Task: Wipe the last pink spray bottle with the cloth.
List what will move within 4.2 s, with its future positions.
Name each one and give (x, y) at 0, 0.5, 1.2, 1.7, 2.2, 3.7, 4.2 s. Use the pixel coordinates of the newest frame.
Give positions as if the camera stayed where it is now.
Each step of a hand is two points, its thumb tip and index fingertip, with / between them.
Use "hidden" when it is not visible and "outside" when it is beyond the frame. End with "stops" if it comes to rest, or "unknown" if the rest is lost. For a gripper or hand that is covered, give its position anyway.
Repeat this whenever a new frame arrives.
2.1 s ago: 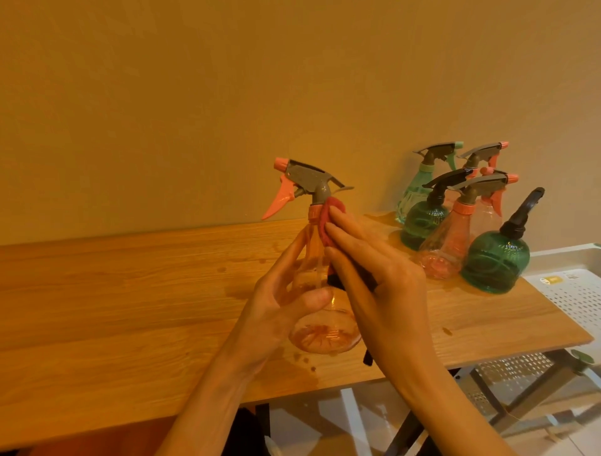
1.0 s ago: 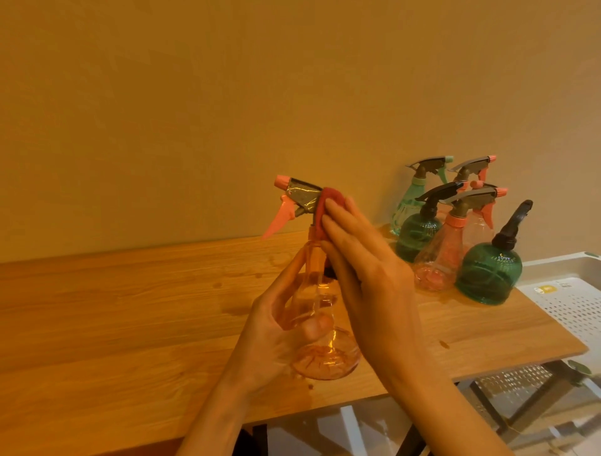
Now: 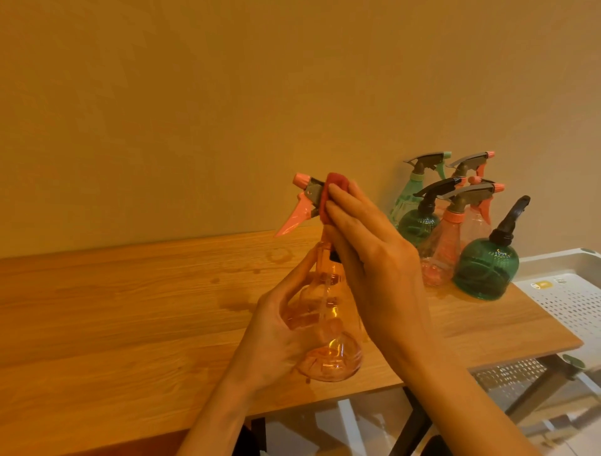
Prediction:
pink spray bottle: (328, 287) (309, 302) (329, 289) (333, 292) (331, 290) (297, 289) (308, 284)
red cloth with black trim: (332, 197) (291, 227) (332, 199) (331, 195) (330, 202) (290, 226) (312, 223)
left hand: (353, 321)/(321, 245) (345, 323)/(330, 265) (357, 337)/(324, 252) (363, 348)/(331, 254) (353, 336)/(328, 260) (315, 299)/(304, 264) (314, 296)/(303, 252)
right hand: (330, 229)/(331, 194) (303, 270)/(288, 223) (339, 238)/(338, 199) (336, 227)/(333, 192) (336, 233)/(331, 202) (307, 249)/(294, 219) (325, 244)/(313, 214)

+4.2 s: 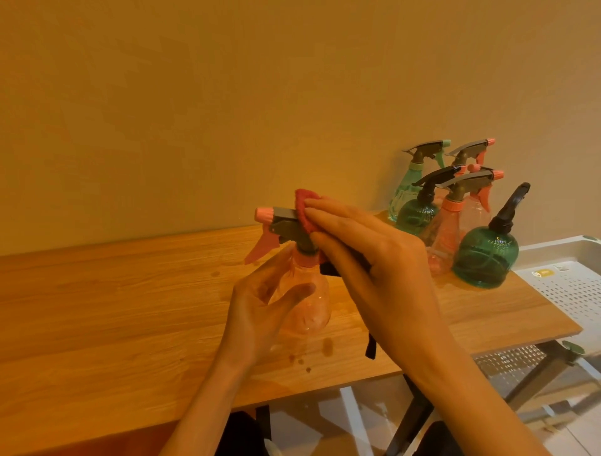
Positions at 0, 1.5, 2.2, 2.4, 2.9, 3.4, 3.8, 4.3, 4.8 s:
pink spray bottle: (305, 275) (315, 297) (315, 301) (313, 296) (315, 295) (315, 297) (311, 299) (306, 289) (295, 269)
red cloth with black trim: (306, 212) (324, 226) (300, 214) (328, 198) (327, 203) (350, 196) (343, 196) (334, 216) (347, 246)
left hand: (311, 285)/(300, 243) (315, 273)/(314, 248) (316, 278)/(318, 252) (309, 277)/(315, 246) (313, 270)/(320, 247) (314, 278)/(315, 245) (307, 273)/(313, 248) (299, 267)/(309, 242) (286, 254)/(296, 229)
right hand: (320, 233)/(307, 203) (329, 237)/(327, 206) (305, 250)/(301, 214) (329, 232)/(330, 197) (329, 234)/(328, 201) (351, 211)/(356, 179) (343, 223)/(346, 191) (334, 251)/(337, 213) (349, 275)/(347, 241)

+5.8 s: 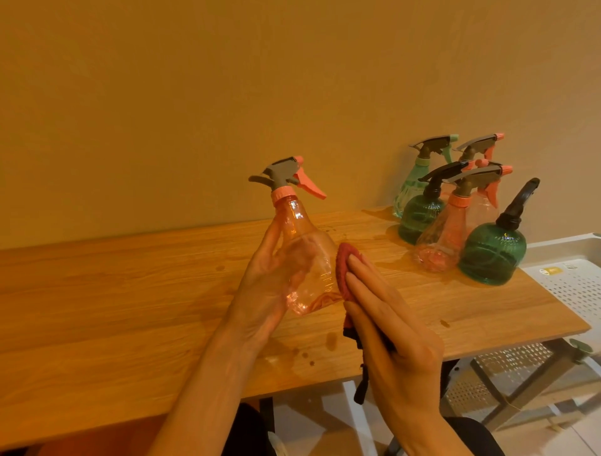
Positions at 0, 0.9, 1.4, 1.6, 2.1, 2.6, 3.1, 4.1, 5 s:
pink spray bottle: (300, 237) (287, 222) (298, 218) (296, 216) (285, 214) (288, 219) (292, 219) (287, 222) (298, 226)
red cloth with black trim: (345, 270) (331, 249) (334, 235) (342, 239) (324, 234) (323, 242) (325, 233) (320, 235) (341, 252)
left hand: (322, 253)/(298, 208) (308, 226)/(291, 215) (323, 230)/(300, 218) (323, 232)/(296, 211) (295, 224)/(279, 199) (303, 233)/(277, 202) (323, 244)/(282, 208) (308, 241)/(286, 218) (318, 248)/(295, 224)
right hand: (346, 307)/(348, 270) (331, 279)/(331, 243) (335, 268)/(338, 232) (346, 261)/(347, 225) (319, 267)/(322, 230) (319, 274)/(321, 237) (330, 252)/(329, 217) (318, 264)/(319, 230) (342, 242)/(338, 212)

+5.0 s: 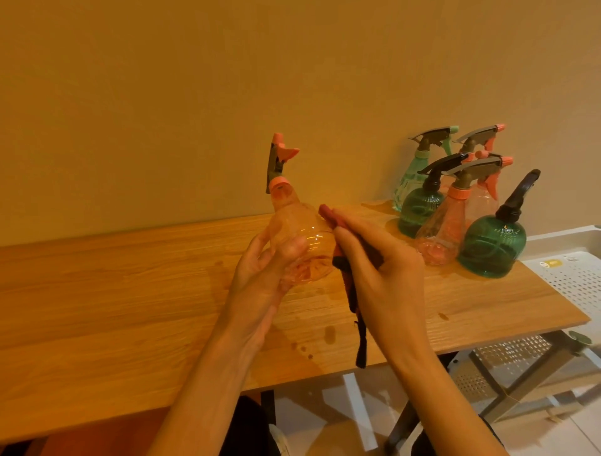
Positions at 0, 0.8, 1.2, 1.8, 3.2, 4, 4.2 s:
red cloth with black trim: (338, 244) (315, 234) (319, 242) (323, 242) (322, 234) (341, 255) (328, 246)
left hand: (314, 241)/(292, 218) (317, 252)/(300, 220) (306, 247)/(292, 219) (305, 241)/(293, 217) (300, 242)/(294, 217) (309, 245)/(300, 222) (308, 244)/(301, 223)
right hand: (339, 235)/(335, 205) (318, 260)/(319, 230) (318, 277)/(317, 240) (326, 245)/(322, 214) (326, 244)/(321, 212) (343, 264)/(343, 229) (329, 269)/(329, 233)

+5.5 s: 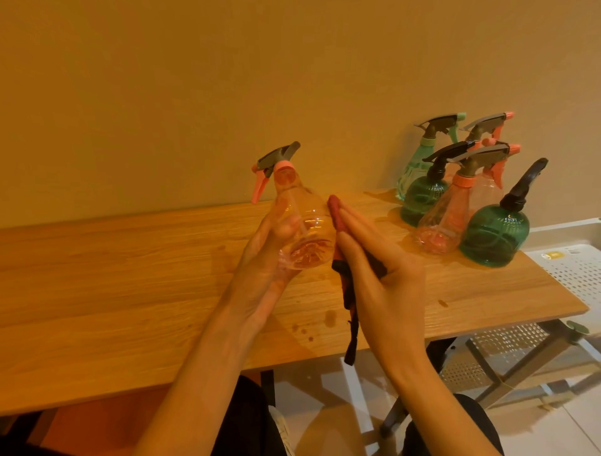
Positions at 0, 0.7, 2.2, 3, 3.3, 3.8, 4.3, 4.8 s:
pink spray bottle: (300, 209) (299, 211) (315, 202) (310, 208) (320, 192) (444, 209) (480, 240) (495, 247)
red cloth with black trim: (339, 240) (344, 260) (311, 226) (350, 205) (374, 270) (512, 309) (539, 321) (539, 323)
left hand: (309, 215)/(295, 196) (308, 209)/(307, 196) (296, 194)/(324, 202) (310, 200)/(336, 191) (363, 210)/(320, 180) (485, 269)/(442, 212) (508, 295)/(459, 228) (502, 296)/(475, 229)
right hand: (343, 238)/(342, 204) (347, 247)/(349, 214) (319, 263)/(309, 232) (343, 242)/(351, 206) (377, 258)/(378, 223) (529, 277)/(514, 268) (547, 286)/(545, 283) (546, 291)/(543, 286)

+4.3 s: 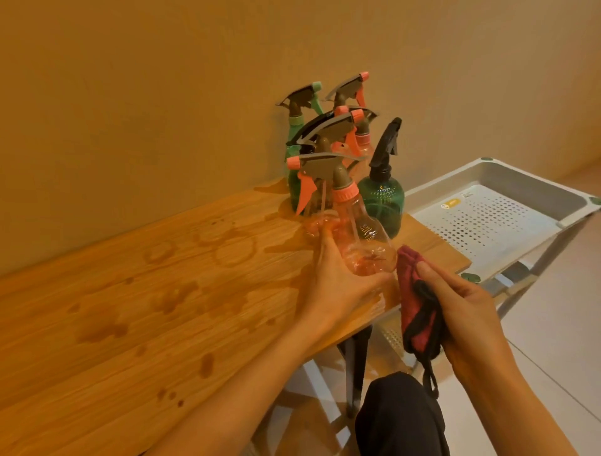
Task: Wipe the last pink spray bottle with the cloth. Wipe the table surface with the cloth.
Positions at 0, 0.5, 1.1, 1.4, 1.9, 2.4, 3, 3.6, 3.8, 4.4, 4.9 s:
pink spray bottle: (356, 222) (375, 225) (380, 218) stops
red cloth with black trim: (417, 301) (419, 303) (319, 329) (232, 324) (244, 323) (308, 304) (265, 279) (230, 302) (222, 278) (203, 300) (170, 361)
left hand: (392, 276)/(336, 213) (391, 274)/(352, 209) (317, 304)/(323, 270) (248, 322)/(249, 282) (197, 312)/(199, 280) (294, 298)/(290, 253) (181, 347)/(182, 310) (179, 351)/(176, 313) (179, 351)/(173, 313) (136, 370)/(130, 330) (129, 371)/(127, 334)
right hand: (418, 260)/(416, 257) (420, 265)/(416, 260) (309, 284)/(303, 254) (217, 330)/(228, 265) (273, 299)/(250, 261) (339, 303)/(314, 279) (253, 295)/(253, 258) (214, 316)/(223, 278) (210, 294)/(211, 262) (182, 312)/(189, 275) (139, 384)/(159, 335)

